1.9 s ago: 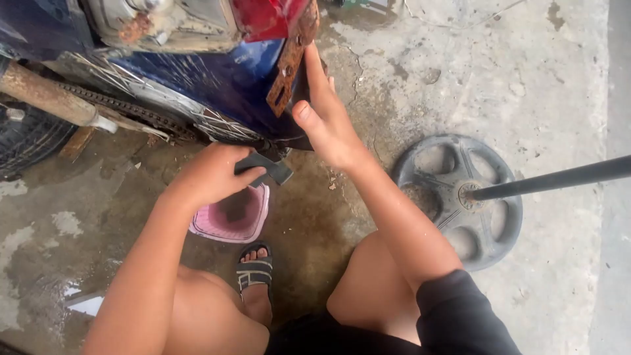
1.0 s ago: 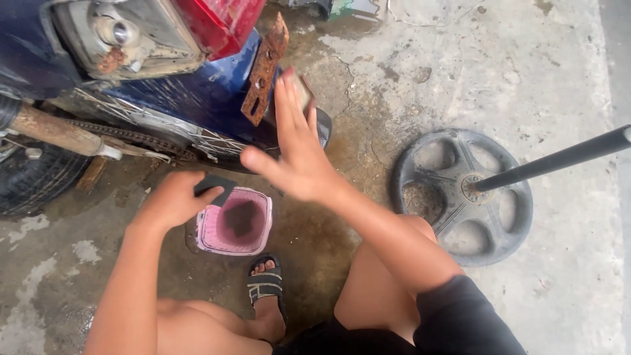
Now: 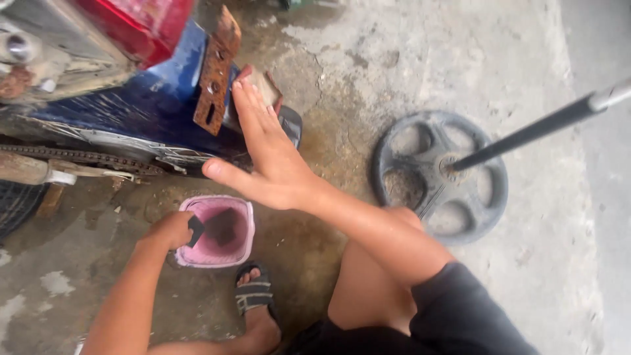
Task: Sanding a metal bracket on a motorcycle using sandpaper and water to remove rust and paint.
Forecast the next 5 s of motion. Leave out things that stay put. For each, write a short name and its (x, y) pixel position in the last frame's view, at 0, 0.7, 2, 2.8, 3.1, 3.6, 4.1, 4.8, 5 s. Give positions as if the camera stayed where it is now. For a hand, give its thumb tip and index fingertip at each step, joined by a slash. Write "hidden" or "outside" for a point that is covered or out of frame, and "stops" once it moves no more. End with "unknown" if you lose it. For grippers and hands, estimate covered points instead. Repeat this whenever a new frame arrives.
dark gray sandpaper piece: (195, 230) (229, 232) hidden (167, 174) (184, 175) (195, 160) (195, 159) (197, 157) (190, 157)
reddish-brown sandpaper with tan backing: (259, 89) (253, 78) (273, 95) (262, 77) (257, 76) (261, 71) (261, 80) (258, 91) (260, 83)
left hand: (189, 231)/(191, 225) (231, 235)/(238, 229) (230, 84)/(241, 57) (149, 173)/(155, 162) (170, 173)/(180, 160) (187, 155)/(195, 147) (188, 156)/(200, 148) (183, 157)/(198, 145) (185, 152)/(197, 144)
right hand: (211, 167)/(236, 87) (201, 156)/(230, 66) (212, 188)/(242, 85) (208, 166)/(239, 59) (206, 141)/(237, 57) (204, 142)/(239, 55) (208, 150)/(240, 61) (208, 194)/(235, 90) (205, 153)/(235, 66)

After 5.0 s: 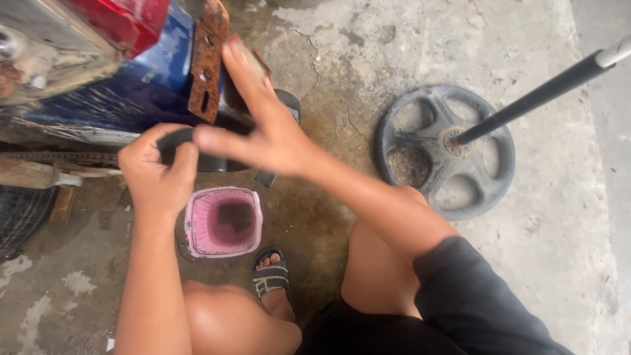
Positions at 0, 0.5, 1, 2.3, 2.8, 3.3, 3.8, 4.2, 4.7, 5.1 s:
reddish-brown sandpaper with tan backing: (252, 63) (254, 61) (253, 61) (260, 65) (265, 72) (240, 58) (250, 55) (237, 42) (244, 50) (250, 57)
right hand: (204, 140)/(226, 47) (200, 133)/(229, 42) (204, 120)/(223, 39) (228, 88)/(234, 41) (220, 97)/(242, 50) (244, 58)/(228, 54) (251, 90)/(253, 54) (235, 99)/(237, 46) (221, 89)/(236, 40) (218, 106)/(238, 46)

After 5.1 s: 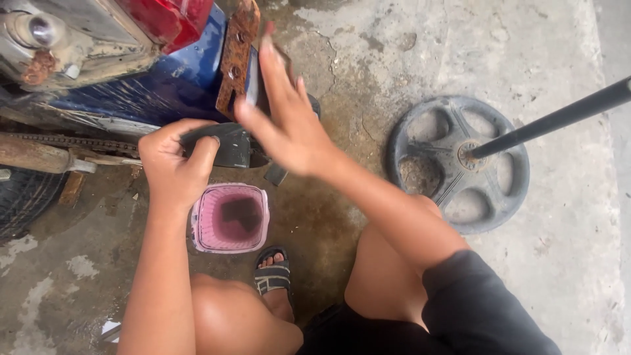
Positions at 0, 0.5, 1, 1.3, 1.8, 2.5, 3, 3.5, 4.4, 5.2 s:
reddish-brown sandpaper with tan backing: (277, 54) (286, 50) (286, 47) (286, 43) (287, 44) (270, 55) (276, 51) (277, 53) (287, 56) (269, 58)
right hand: (241, 104)/(264, 41) (239, 116)/(262, 53) (241, 120)/(262, 57) (240, 99)/(261, 46) (245, 89)/(269, 48) (281, 73)/(278, 48) (283, 80)/(267, 58) (286, 87)/(262, 43) (293, 80)/(275, 44) (282, 75)/(271, 60)

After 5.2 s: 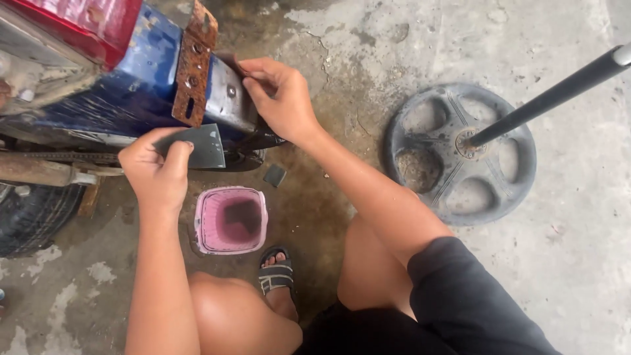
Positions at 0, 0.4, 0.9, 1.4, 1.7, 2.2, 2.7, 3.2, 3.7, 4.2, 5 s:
right hand: (249, 81)/(238, 68) (237, 86)/(223, 78) (243, 78)/(231, 72) (244, 91)/(227, 89) (239, 87)/(228, 93) (250, 85)/(230, 81) (255, 77)/(251, 74) (215, 119)/(224, 42) (195, 143)/(207, 52) (205, 84)/(219, 46) (243, 45)/(235, 66)

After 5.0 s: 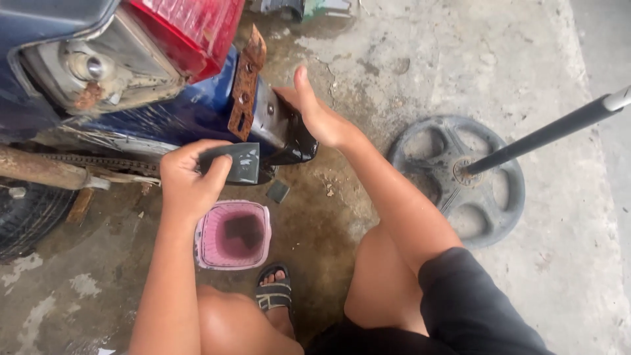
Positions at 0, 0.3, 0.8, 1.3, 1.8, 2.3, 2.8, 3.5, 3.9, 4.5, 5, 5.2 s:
dark gray sandpaper piece: (233, 162) (232, 161) (233, 158) (240, 161) (242, 161) (242, 160) (244, 159) (243, 160) (245, 160) (246, 160) (244, 158) (249, 161)
reddish-brown sandpaper with tan backing: (284, 96) (283, 92) (272, 83) (277, 99) (271, 87) (284, 103) (276, 97) (280, 111) (272, 102) stops
left hand: (222, 158)/(234, 147) (222, 157)/(234, 146) (221, 154)/(233, 142) (229, 156)/(242, 145) (231, 154)/(243, 144) (231, 150)/(244, 142) (232, 152)/(246, 142) (235, 153)/(247, 144) (238, 148)/(249, 146) (238, 148)/(249, 144) (235, 144)/(245, 139) (239, 147)/(249, 144)
right hand: (300, 70)/(271, 86) (300, 58)/(267, 78) (287, 57)/(249, 77) (330, 76)/(277, 85) (291, 52)/(233, 63) (303, 91)/(266, 73) (287, 74)/(254, 60) (301, 103)/(265, 78) (289, 96)/(263, 73) (281, 102)/(265, 73) (281, 81)/(261, 62) (287, 67)/(265, 65)

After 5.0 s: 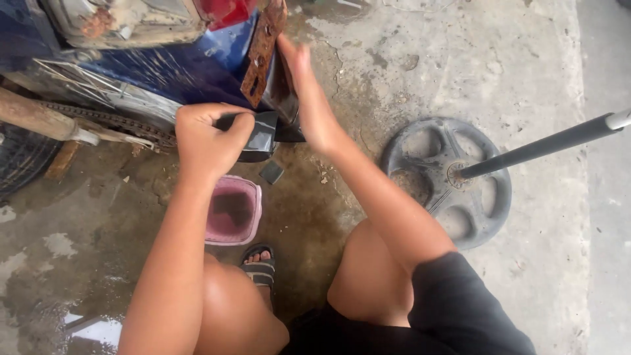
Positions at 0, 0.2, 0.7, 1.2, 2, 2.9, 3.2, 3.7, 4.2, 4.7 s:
dark gray sandpaper piece: (252, 131) (256, 135) (256, 132) (252, 129) (266, 140) (269, 132) (270, 131) (271, 151) (231, 193) (230, 223)
reddish-brown sandpaper with tan backing: (286, 71) (288, 74) (298, 76) (291, 80) (306, 75) (314, 37) (306, 49) (300, 63) (294, 76) (295, 69)
left hand: (245, 115)/(256, 111) (249, 119)/(259, 118) (247, 119)/(260, 116) (241, 119)/(257, 111) (261, 137)/(270, 129) (254, 123)/(272, 119) (258, 124)/(272, 121) (272, 142)/(282, 137) (226, 188)/(231, 180) (218, 225)/(227, 214)
right hand: (307, 52)/(282, 35) (313, 40)/(284, 39) (327, 49)/(283, 41) (314, 67)/(283, 42) (308, 84)/(302, 71) (355, 8)/(271, 19) (348, 12)/(273, 22) (322, 22)/(249, 32) (327, 50)/(278, 40) (328, 57)/(280, 47)

